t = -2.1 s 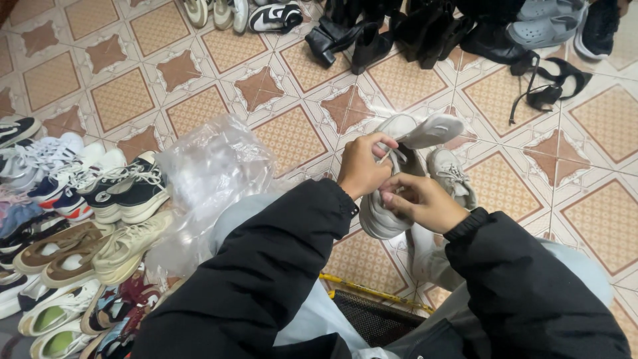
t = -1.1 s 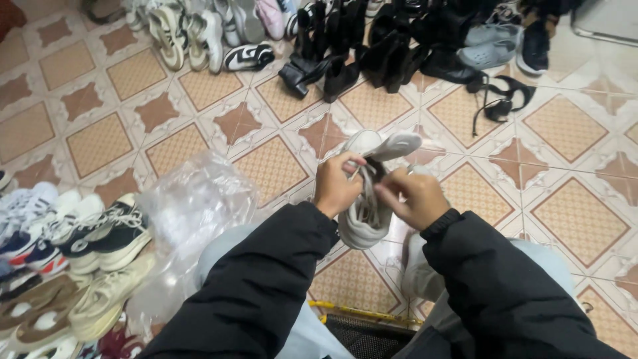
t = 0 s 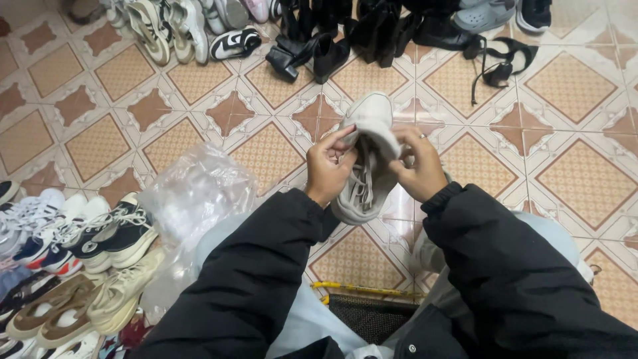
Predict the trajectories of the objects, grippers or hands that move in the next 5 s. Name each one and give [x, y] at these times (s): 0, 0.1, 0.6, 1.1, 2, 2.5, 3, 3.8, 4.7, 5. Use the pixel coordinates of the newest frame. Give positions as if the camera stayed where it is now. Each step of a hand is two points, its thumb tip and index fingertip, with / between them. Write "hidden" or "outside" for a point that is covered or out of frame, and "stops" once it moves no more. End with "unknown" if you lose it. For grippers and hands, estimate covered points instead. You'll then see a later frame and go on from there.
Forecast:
off-white sneaker: [367, 158] [367, 158] [367, 171] [372, 177] [361, 167] [365, 173] [351, 161] [361, 156] [358, 143] [355, 150]
left hand: [355, 151]/[354, 127] [356, 153]/[357, 126] [353, 158]/[358, 134] [356, 161]/[362, 142] [348, 155]/[350, 150] [351, 162]/[357, 156] [351, 160]/[359, 160] [349, 157]/[359, 169] [365, 151]/[342, 136] [359, 149]/[336, 134]
right hand: [385, 161]/[383, 139] [382, 162]/[388, 133] [402, 162]/[377, 155] [406, 173]/[385, 170] [381, 172]/[378, 145] [389, 164]/[374, 159] [384, 172]/[366, 167] [379, 157]/[381, 139] [386, 157]/[381, 138] [381, 157]/[374, 143]

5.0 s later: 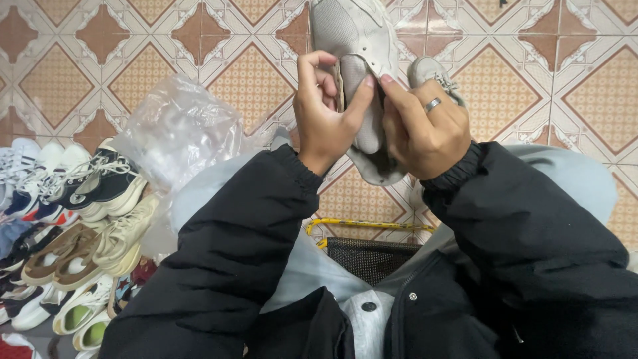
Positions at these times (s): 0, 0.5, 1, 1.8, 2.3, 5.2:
off-white sneaker: [361, 85] [373, 86] [407, 73] [388, 91] [390, 83] [397, 103]
left hand: [367, 83]/[335, 63] [378, 88]/[340, 54] [403, 114]/[390, 91] [372, 114]/[369, 111] [353, 104]/[354, 107] [370, 150]/[384, 108]
right hand: [394, 93]/[386, 75] [408, 90]/[400, 82] [447, 58]/[462, 42] [441, 64]/[452, 50] [601, 11]/[592, 13] unknown

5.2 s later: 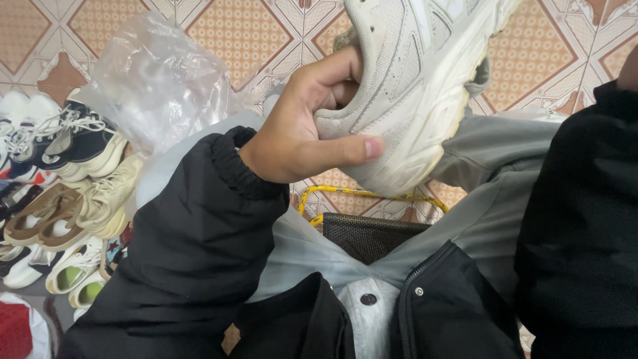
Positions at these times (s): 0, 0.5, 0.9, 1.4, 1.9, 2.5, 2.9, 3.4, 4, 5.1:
off-white sneaker: [414, 80] [407, 77] [401, 79] [385, 78] [373, 73] [370, 74] [370, 74] [371, 77] [375, 73] [375, 66]
left hand: [370, 149]/[394, 86] [379, 130]/[375, 86] [381, 111]/[389, 79] [391, 124]/[388, 91] [390, 122]/[386, 87] [391, 120]/[390, 82] [390, 119]/[386, 79] [390, 115]/[389, 78] [384, 112]/[387, 74] [381, 106]/[385, 64]

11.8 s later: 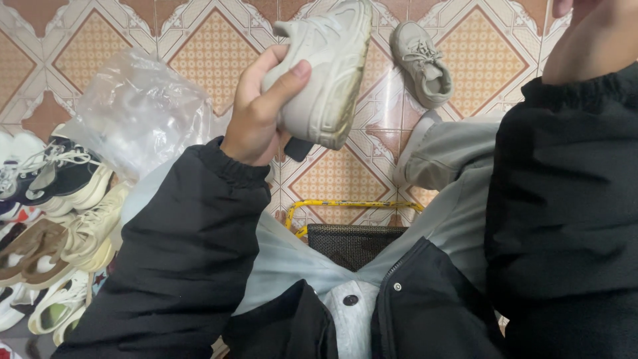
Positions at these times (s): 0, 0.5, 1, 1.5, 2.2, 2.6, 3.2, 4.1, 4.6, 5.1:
off-white sneaker: [327, 70] [334, 85] [326, 71] [320, 63] [326, 41] [332, 35] [389, 18] [347, 25] [334, 39] [327, 42]
left hand: [302, 74]/[312, 50] [329, 121]/[324, 65] [338, 130]/[328, 69] [342, 132]/[331, 73] [342, 129]/[350, 103] [349, 132]/[364, 91] [375, 143]/[377, 127] [372, 130]/[366, 150] [349, 110]/[333, 137] [324, 101]/[307, 134]

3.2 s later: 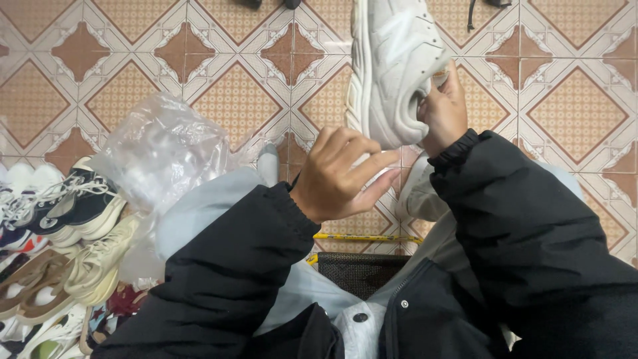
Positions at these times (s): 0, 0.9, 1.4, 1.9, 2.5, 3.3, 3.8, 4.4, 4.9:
off-white sneaker: [397, 68] [366, 72] [358, 82] [353, 84] [349, 104] [355, 96] [364, 81] [359, 85] [325, 75]
left hand: [395, 165]/[398, 151] [388, 156]/[381, 174] [370, 138]/[353, 162] [348, 131]/[329, 159] [333, 119]/[322, 150] [346, 121]/[329, 145] [366, 137]/[354, 138] [353, 141]/[335, 120] [305, 112]/[303, 108]
right hand: [424, 78]/[427, 63] [420, 82]/[423, 70] [396, 91]/[397, 71] [378, 106]/[385, 85] [373, 114]/[382, 92] [383, 101]/[384, 76] [403, 94]/[400, 67] [392, 120]/[392, 96] [352, 135]/[358, 105]

